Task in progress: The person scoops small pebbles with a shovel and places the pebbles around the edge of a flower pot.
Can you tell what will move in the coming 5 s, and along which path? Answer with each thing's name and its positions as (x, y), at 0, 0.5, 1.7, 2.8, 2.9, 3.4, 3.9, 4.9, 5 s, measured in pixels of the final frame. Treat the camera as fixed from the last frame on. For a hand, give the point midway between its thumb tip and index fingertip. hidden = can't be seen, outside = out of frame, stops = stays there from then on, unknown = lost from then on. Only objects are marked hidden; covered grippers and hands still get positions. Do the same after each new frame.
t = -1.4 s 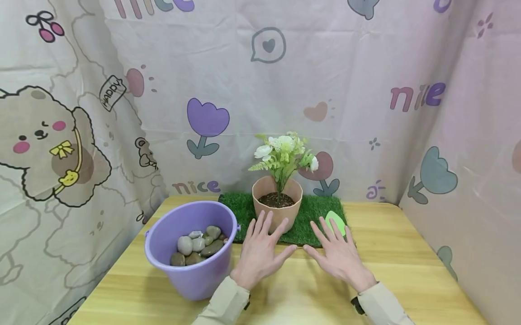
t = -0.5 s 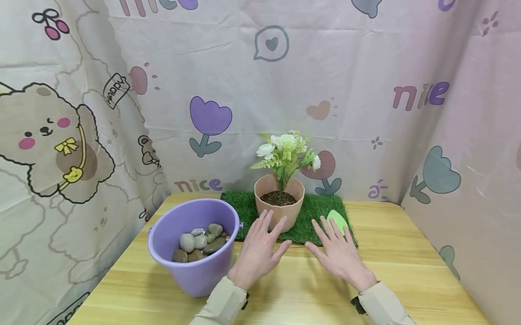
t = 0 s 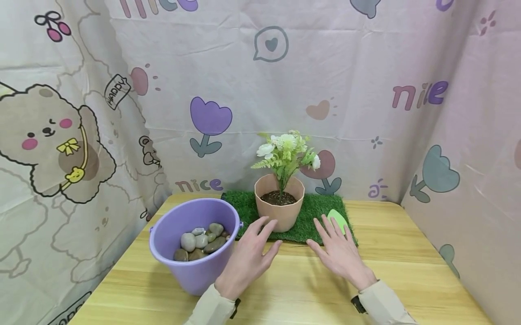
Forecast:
purple plastic bucket: (196, 246) (196, 246) (196, 246) (198, 247) (197, 247) (199, 248) (215, 248) (248, 251) (252, 251)
light gray oval pebble: (188, 241) (188, 241) (188, 241) (188, 241) (188, 241) (189, 243) (203, 243) (233, 244) (237, 245)
dark brown oblong pebble: (215, 245) (215, 245) (215, 245) (215, 245) (215, 245) (216, 246) (231, 246) (260, 250) (264, 251)
left hand: (274, 233) (254, 231) (176, 222) (161, 214) (160, 215) (161, 217) (178, 216) (212, 214) (216, 215)
right hand: (308, 232) (309, 233) (318, 235) (324, 243) (324, 244) (333, 244) (336, 246) (346, 251) (347, 250)

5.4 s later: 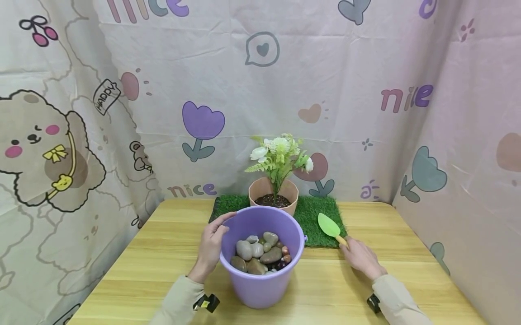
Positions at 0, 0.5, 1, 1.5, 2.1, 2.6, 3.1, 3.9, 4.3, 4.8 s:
purple plastic bucket: (261, 256) (273, 257) stops
small green shovel with yellow handle: (332, 229) (332, 224) (320, 206) (294, 214) (291, 222) (290, 220) (288, 222) (285, 232) (290, 245) (287, 251)
light gray oval pebble: (243, 250) (254, 251) stops
dark brown oblong pebble: (271, 255) (281, 257) (285, 256) stops
left hand: (225, 222) (236, 223) stops
right hand: (339, 248) (340, 245) (326, 223) (307, 227) (305, 234) (304, 232) (303, 235) (299, 237) (305, 248) (302, 250)

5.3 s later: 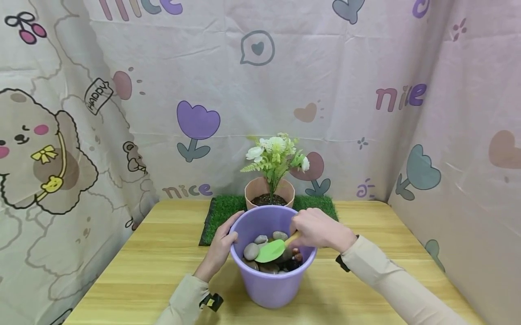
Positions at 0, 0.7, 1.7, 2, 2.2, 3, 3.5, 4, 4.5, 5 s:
small green shovel with yellow handle: (277, 247) (271, 245) (275, 231) (275, 230) (275, 230) (275, 228) (279, 225) (283, 220) (289, 212) (288, 198)
light gray oval pebble: (252, 251) (248, 249) (250, 230) (249, 228) (249, 228) (250, 225) (254, 223) (260, 217) (266, 208) (265, 193)
right hand: (290, 247) (282, 247) (285, 236) (285, 233) (284, 232) (285, 231) (289, 229) (293, 224) (299, 215) (299, 202)

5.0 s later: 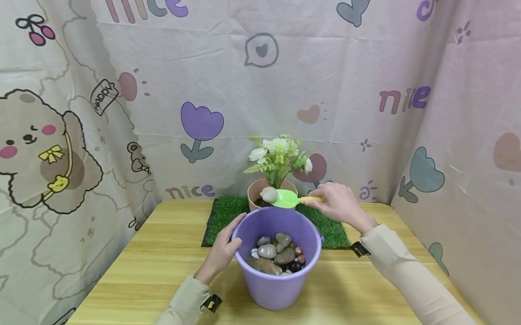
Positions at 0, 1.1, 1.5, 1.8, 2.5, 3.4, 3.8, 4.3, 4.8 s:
small green shovel with yellow handle: (291, 200) (284, 197) (280, 200) (278, 201) (278, 202) (281, 203) stops
light gray oval pebble: (269, 194) (265, 193) (262, 198) (260, 200) (260, 203) stops
right hand: (302, 204) (289, 202) stops

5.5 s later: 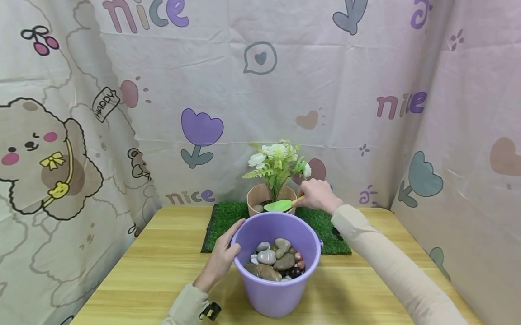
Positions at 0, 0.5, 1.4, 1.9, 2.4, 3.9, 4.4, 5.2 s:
small green shovel with yellow handle: (284, 205) (285, 199) (287, 211) (286, 227) (287, 251) (291, 255) (289, 251) (282, 239)
dark brown oblong pebble: (284, 262) (284, 262) (284, 262) (284, 262) (284, 262) (279, 254) (275, 253) (262, 240)
right hand: (291, 207) (294, 207) (299, 217) (299, 232) (304, 249) (302, 251) (299, 252) (290, 240)

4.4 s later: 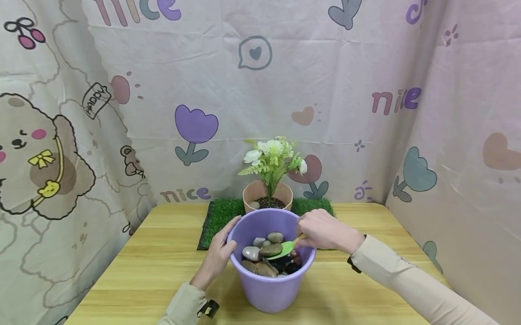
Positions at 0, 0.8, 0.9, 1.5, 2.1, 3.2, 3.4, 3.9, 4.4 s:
small green shovel with yellow handle: (286, 248) (278, 236) (278, 236) (277, 230) (277, 226) (284, 208) (286, 202) (283, 199) (281, 201)
dark brown oblong pebble: (271, 250) (259, 237) (258, 236) (254, 229) (255, 222) (266, 204) (268, 198) (268, 196) (266, 200)
right hand: (295, 249) (286, 237) (285, 235) (285, 233) (287, 230) (295, 216) (297, 210) (290, 203) (287, 205)

